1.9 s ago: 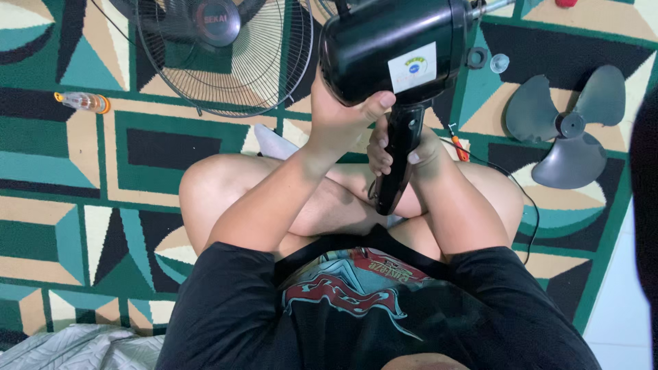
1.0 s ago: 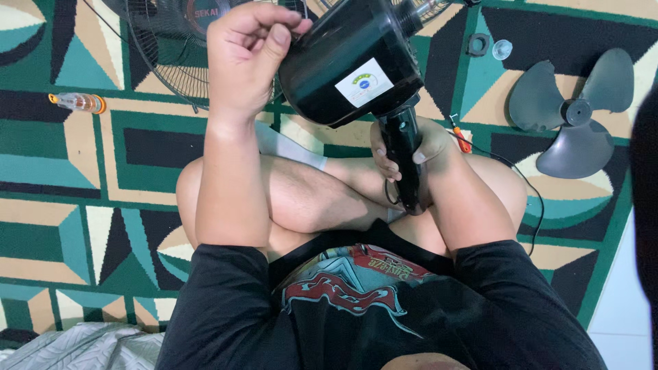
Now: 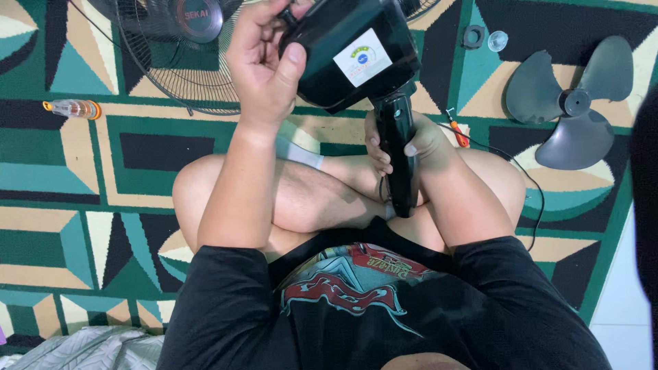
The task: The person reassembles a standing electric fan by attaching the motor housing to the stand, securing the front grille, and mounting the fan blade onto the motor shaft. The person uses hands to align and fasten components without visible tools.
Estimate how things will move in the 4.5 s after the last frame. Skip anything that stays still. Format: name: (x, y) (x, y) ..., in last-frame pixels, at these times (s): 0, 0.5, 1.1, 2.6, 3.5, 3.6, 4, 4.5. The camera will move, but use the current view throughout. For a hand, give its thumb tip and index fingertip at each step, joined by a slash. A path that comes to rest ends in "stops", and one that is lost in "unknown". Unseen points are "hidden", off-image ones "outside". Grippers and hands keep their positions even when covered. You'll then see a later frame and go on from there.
black fan motor housing with neck and cord: (362, 64) (360, 29) (345, 37) (340, 44) (364, 34) (355, 33) (349, 46) (346, 48)
left hand: (300, 46)/(283, 0) (360, 80)/(346, 54) (364, 65)/(365, 50) (349, 90)/(363, 55) (375, 118)/(286, 6) (357, 83)/outside (322, 79)/(312, 34) (311, 83)/(316, 33)
right hand: (413, 156)/(378, 140) (351, 100)/(365, 71) (348, 111)/(362, 84) (340, 131)/(347, 99) (357, 103)/(371, 74) (359, 102)/(373, 74) (353, 116)/(358, 86) (356, 126)/(358, 101)

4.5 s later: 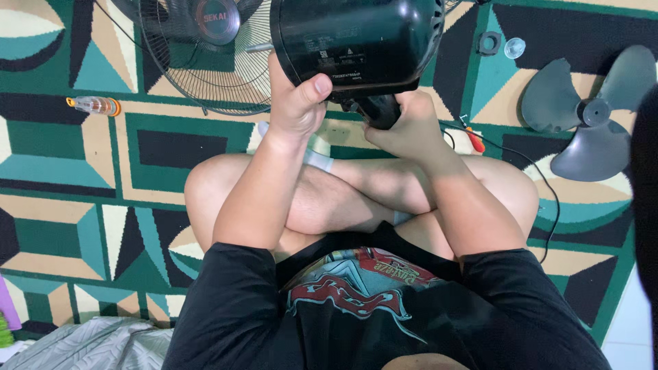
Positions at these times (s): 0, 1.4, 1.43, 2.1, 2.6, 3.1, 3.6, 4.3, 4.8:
black fan motor housing with neck and cord: (360, 49) (336, 39) (336, 39) (338, 41) (391, 51) (386, 54) (361, 42) (386, 57) (370, 58)
left hand: (324, 83)/(330, 34) (336, 48)/(288, 15) (336, 48)/(288, 16) (355, 59)/(287, 19) (309, 45)/outside (318, 65)/(344, 20) (329, 48)/(321, 15) (369, 102)/(327, 21) (345, 83)/(321, 26)
right hand: (368, 127)/(371, 102) (366, 107)/(380, 75) (366, 107)/(380, 75) (351, 119)/(358, 87) (386, 164)/(366, 123) (446, 173)/(405, 164) (399, 162)/(369, 134) (431, 178)/(395, 167) (406, 178)/(376, 157)

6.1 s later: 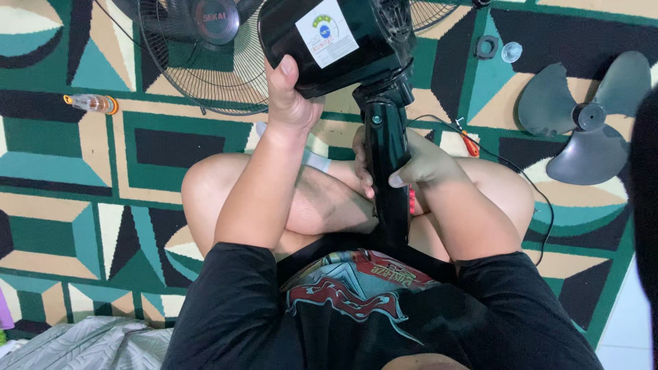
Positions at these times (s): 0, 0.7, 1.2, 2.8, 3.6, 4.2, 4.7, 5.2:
black fan motor housing with neck and cord: (352, 57) (373, 51) (412, 62) hidden hidden (556, 82) (543, 71) (472, 57)
left hand: (289, 67)/(303, 18) (391, 95)/(323, 29) (386, 100)/(358, 39) (385, 133)/(382, 87) (308, 134)/(295, 119) (412, 153)/(403, 118) (398, 127)/(394, 100) (407, 126)/(399, 93)
right hand: (398, 188)/(362, 158) (362, 107)/(375, 65) (377, 105)/(371, 67) unknown

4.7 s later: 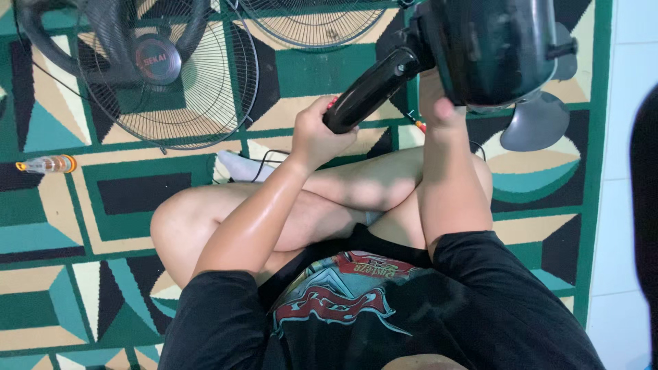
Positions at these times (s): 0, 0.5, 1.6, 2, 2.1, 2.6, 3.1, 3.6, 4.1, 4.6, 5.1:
black fan motor housing with neck and cord: (473, 53) (409, 51) (330, 64) (326, 62) (326, 60) (320, 60) (323, 57) (341, 39) (344, 29) (341, 26) (368, 38)
left hand: (356, 128)/(347, 103) (367, 125)/(353, 96) (333, 64)/(330, 52) (325, 60)/(323, 43) (326, 60)/(322, 41) (330, 61)/(318, 42) (325, 56)/(315, 45) (340, 68)/(322, 49) (345, 65)/(330, 52) (355, 75)/(329, 44) (349, 71)/(344, 43)
right hand: (437, 113)/(433, 35) (432, 111)/(410, 40) (330, 102)/(350, 98) (339, 89)/(352, 86) (336, 89)/(351, 86) (312, 119)/(341, 84) (318, 98)/(341, 76) (363, 74)/outside (363, 92)/(369, 35) (323, 109)/(335, 85) (346, 121)/(340, 91)

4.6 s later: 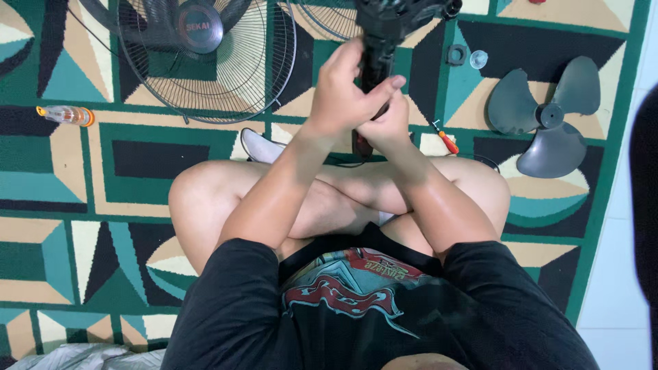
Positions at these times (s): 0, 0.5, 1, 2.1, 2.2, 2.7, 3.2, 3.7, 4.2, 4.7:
black fan motor housing with neck and cord: (386, 31) (411, 46) (410, 45) (431, 60) (425, 59) (376, 44) (364, 46) (363, 45) (380, 48) (407, 52)
left hand: (396, 78)/(375, 46) (391, 74)/(391, 47) (386, 76)/(381, 56) (400, 113)/(386, 87) (401, 119)/(372, 55) (370, 79)/(344, 31) (350, 71)/(328, 23) (353, 70)/(329, 26) (342, 107)/(326, 16) (382, 102)/(370, 40)
right hand: (351, 109)/(365, 88) (373, 123)/(371, 94) (370, 132)/(367, 111) (362, 135)/(366, 107) (362, 125)/(368, 99) (363, 118)/(374, 91) (358, 128)/(368, 96) (366, 109)/(383, 82) (366, 119)/(379, 87) (372, 125)/(384, 89)

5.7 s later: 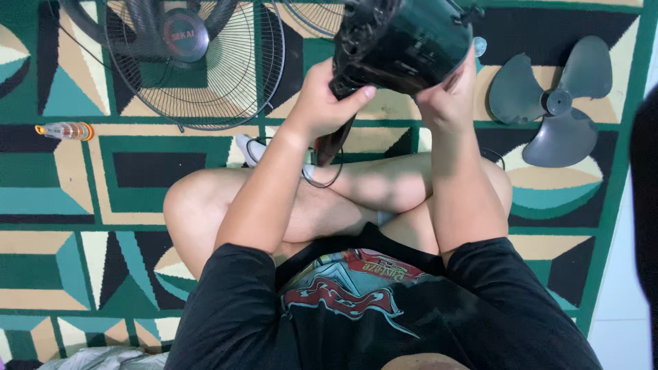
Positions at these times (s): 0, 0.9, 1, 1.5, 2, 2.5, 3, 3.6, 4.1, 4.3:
black fan motor housing with neck and cord: (396, 49) (393, 62) (394, 62) (392, 57) (402, 57) (404, 59) (405, 62) (410, 63) (410, 61) (418, 61)
left hand: (371, 88)/(369, 64) (362, 98)/(363, 78) (361, 98)/(362, 80) (363, 99)/(363, 79) (364, 84)/(355, 62) (361, 86)/(348, 45) (372, 108)/(373, 91) (381, 115)/(372, 114) (385, 107)/(377, 101) (391, 117)/(387, 115)
right hand: (432, 98)/(454, 7) (469, 47)/(465, 39) (469, 45)/(464, 39) (428, 87)/(453, 21) (415, 71)/(459, 20) (419, 75)/(461, 21) (427, 94)/(463, 12) (437, 95)/(463, 16) (433, 94)/(460, 17) (444, 97)/(470, 12)

